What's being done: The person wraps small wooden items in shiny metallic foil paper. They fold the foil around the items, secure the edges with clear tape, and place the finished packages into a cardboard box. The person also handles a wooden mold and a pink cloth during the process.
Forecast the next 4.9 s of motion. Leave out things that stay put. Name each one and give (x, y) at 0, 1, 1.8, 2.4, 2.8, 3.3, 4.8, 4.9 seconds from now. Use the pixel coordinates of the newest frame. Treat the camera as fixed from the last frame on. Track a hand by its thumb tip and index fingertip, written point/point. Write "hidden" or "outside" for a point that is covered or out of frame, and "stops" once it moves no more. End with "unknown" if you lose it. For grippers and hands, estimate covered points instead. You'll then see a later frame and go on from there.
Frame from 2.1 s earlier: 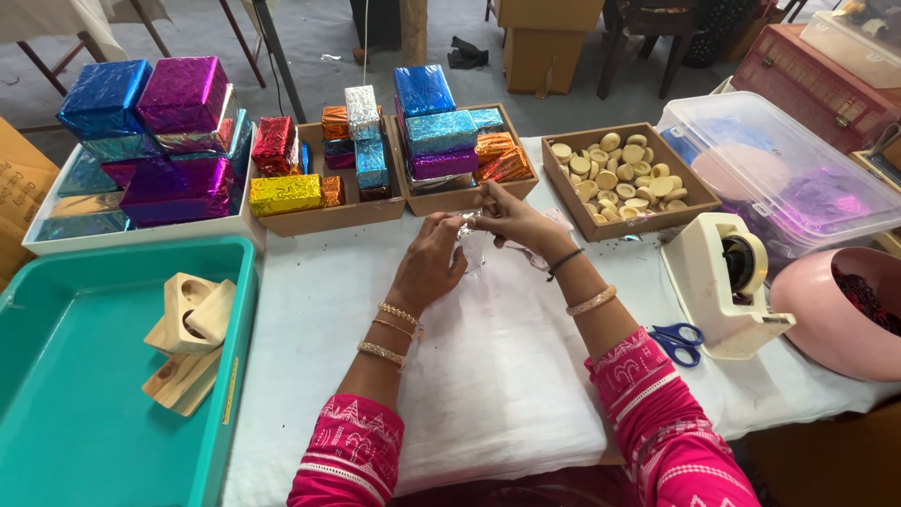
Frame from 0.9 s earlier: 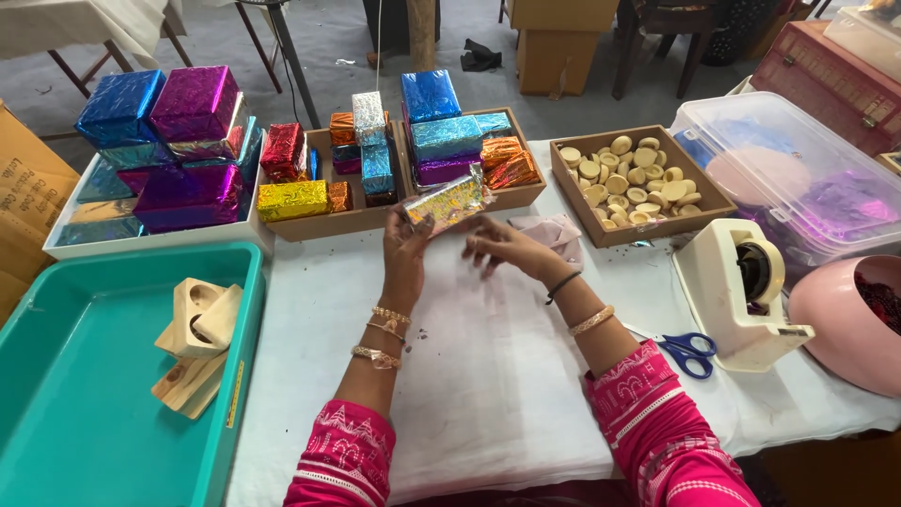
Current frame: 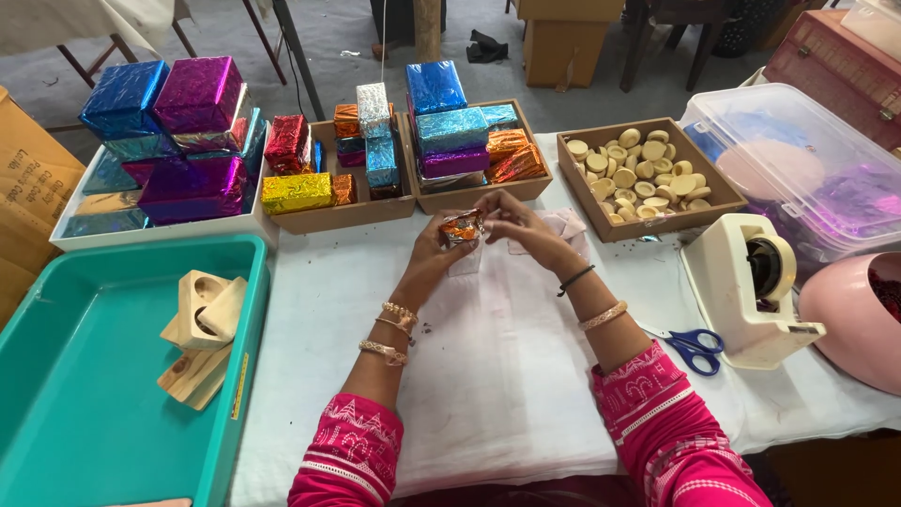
silver foil-wrapped block: (462, 242) (468, 244) (471, 252) (471, 248) (474, 250) (471, 254) stops
left hand: (476, 244)/(470, 219) (483, 246)/(476, 222) (487, 249)/(478, 219) (486, 247)/(474, 214) (481, 236)/(480, 221) (468, 223)/(476, 221) (476, 230)/(470, 229) (480, 229)/(473, 231)
right hand: (482, 231)/(477, 210) (480, 227)/(488, 217) (475, 227)/(486, 215) (496, 200)/(505, 196) (479, 231)/(491, 198) (475, 235)/(481, 223) (483, 218)/(493, 203) (485, 214)/(496, 200)

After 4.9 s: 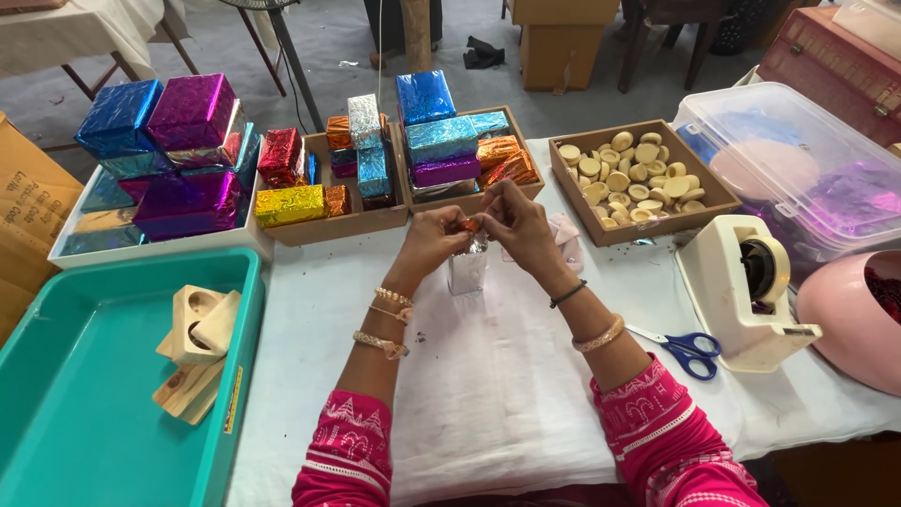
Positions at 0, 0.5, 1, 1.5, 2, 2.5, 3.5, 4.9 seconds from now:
left hand: (474, 232)/(467, 235) (475, 231)/(467, 234) (469, 228)/(469, 227) (456, 232)/(436, 234) (464, 244)/(446, 238) (460, 235)/(450, 237) (470, 255)/(470, 238) (470, 255)/(470, 242)
right hand: (477, 218)/(489, 203) (475, 235)/(485, 210) (471, 235)/(482, 219) (470, 244)/(474, 226) (466, 244)/(474, 227) (469, 236)/(469, 219) (474, 225)/(471, 205) (471, 230)/(465, 207)

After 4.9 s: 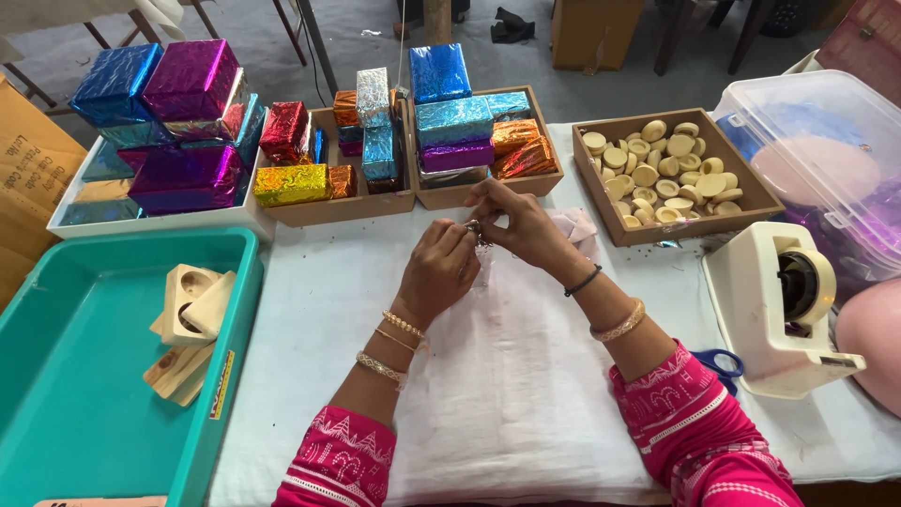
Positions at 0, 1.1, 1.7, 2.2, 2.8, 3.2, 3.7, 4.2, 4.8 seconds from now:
left hand: (473, 251)/(473, 237) (472, 248)/(461, 211) (473, 244)/(465, 231) stops
right hand: (476, 225)/(471, 200) (474, 243)/(472, 209) (474, 241)/(477, 230) (494, 236)/(497, 213) (778, 313)/(799, 305) (826, 331)/(821, 329) (822, 330)/(822, 328) (816, 331)/(826, 340) (830, 336)/(837, 345)

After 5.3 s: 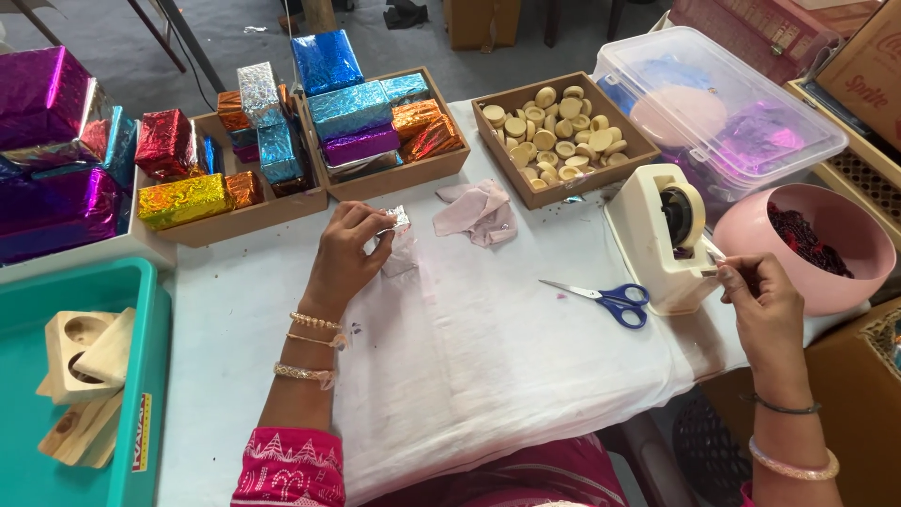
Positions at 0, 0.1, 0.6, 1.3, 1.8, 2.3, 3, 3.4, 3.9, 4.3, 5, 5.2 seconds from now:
piece of clear tape: (714, 249) (716, 252) (734, 275) (709, 289) (659, 292) (497, 198) hidden hidden hidden hidden hidden hidden
right hand: (720, 266)/(724, 268) (722, 269)/(725, 269) (722, 280)/(753, 267) (710, 289)/(714, 294) (652, 293)/(660, 293) (498, 204)/(504, 198) (392, 210)/(407, 206) (392, 212)/(404, 210) (389, 215)/(401, 197) (399, 213)/(399, 206) stops

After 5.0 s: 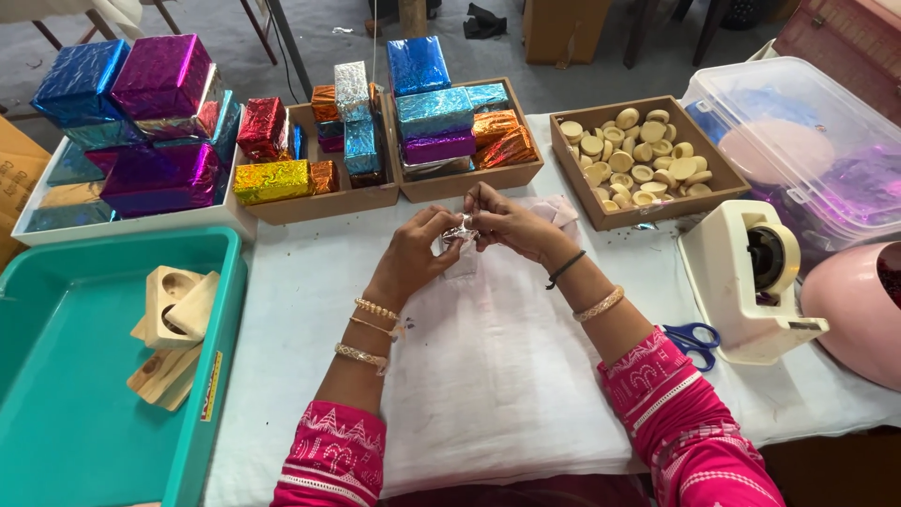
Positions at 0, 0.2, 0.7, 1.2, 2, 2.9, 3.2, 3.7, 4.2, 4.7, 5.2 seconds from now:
silver foil-wrapped block: (460, 248) (461, 247) (458, 239) (451, 206) (453, 196) (451, 189) (445, 186) (452, 189) stops
left hand: (461, 242)/(461, 219) (463, 241)/(460, 218) (460, 242)/(447, 215) (440, 223)/(425, 191) (447, 224)/(432, 190) (439, 210)/(436, 195) (430, 205)/(438, 197) (436, 208)/(443, 203) (433, 204)/(445, 204) stops
right hand: (467, 215)/(469, 209) (469, 215)/(471, 209) (476, 210)/(468, 211) (490, 189)/(458, 209) (477, 201)/(480, 164) (460, 207)/(467, 210) (458, 211)/(467, 210) (460, 212)/(466, 205) (468, 202)/(476, 197) (466, 215)/(463, 204) (461, 210)/(469, 200)

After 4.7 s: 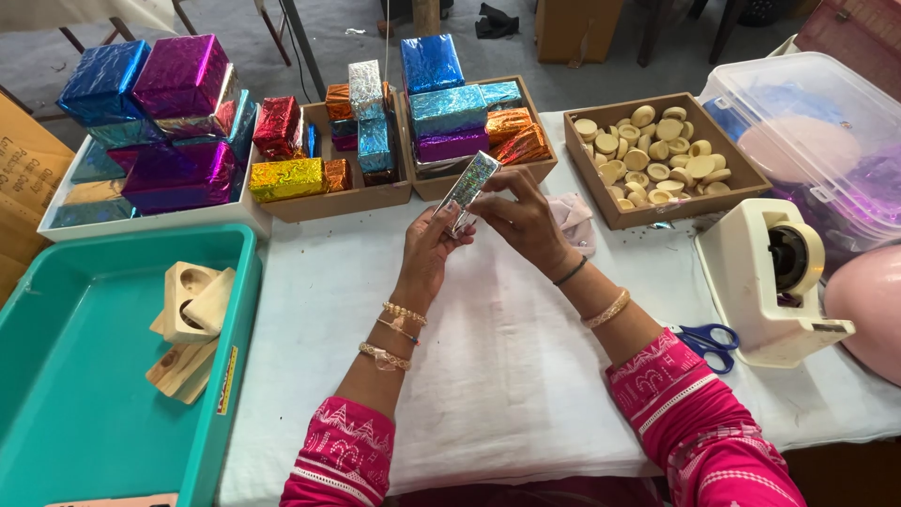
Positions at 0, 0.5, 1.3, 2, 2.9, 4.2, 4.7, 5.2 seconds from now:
silver foil-wrapped block: (467, 192) (466, 191) (471, 199) (472, 200) (497, 177) hidden hidden hidden
left hand: (449, 207)/(462, 210) (447, 205)/(460, 206) (452, 207)/(468, 213) (459, 218)/(450, 199) (489, 199)/(476, 163) (476, 109)/(470, 96) (487, 109)/(480, 101) (491, 111)/(486, 105)
right hand: (477, 215)/(474, 204) (471, 210)/(479, 201) (478, 204)/(480, 159) (535, 161)/(515, 182) (468, 235)/(478, 234) (475, 244)/(468, 235) (477, 244)/(478, 244) (476, 243)/(475, 243)

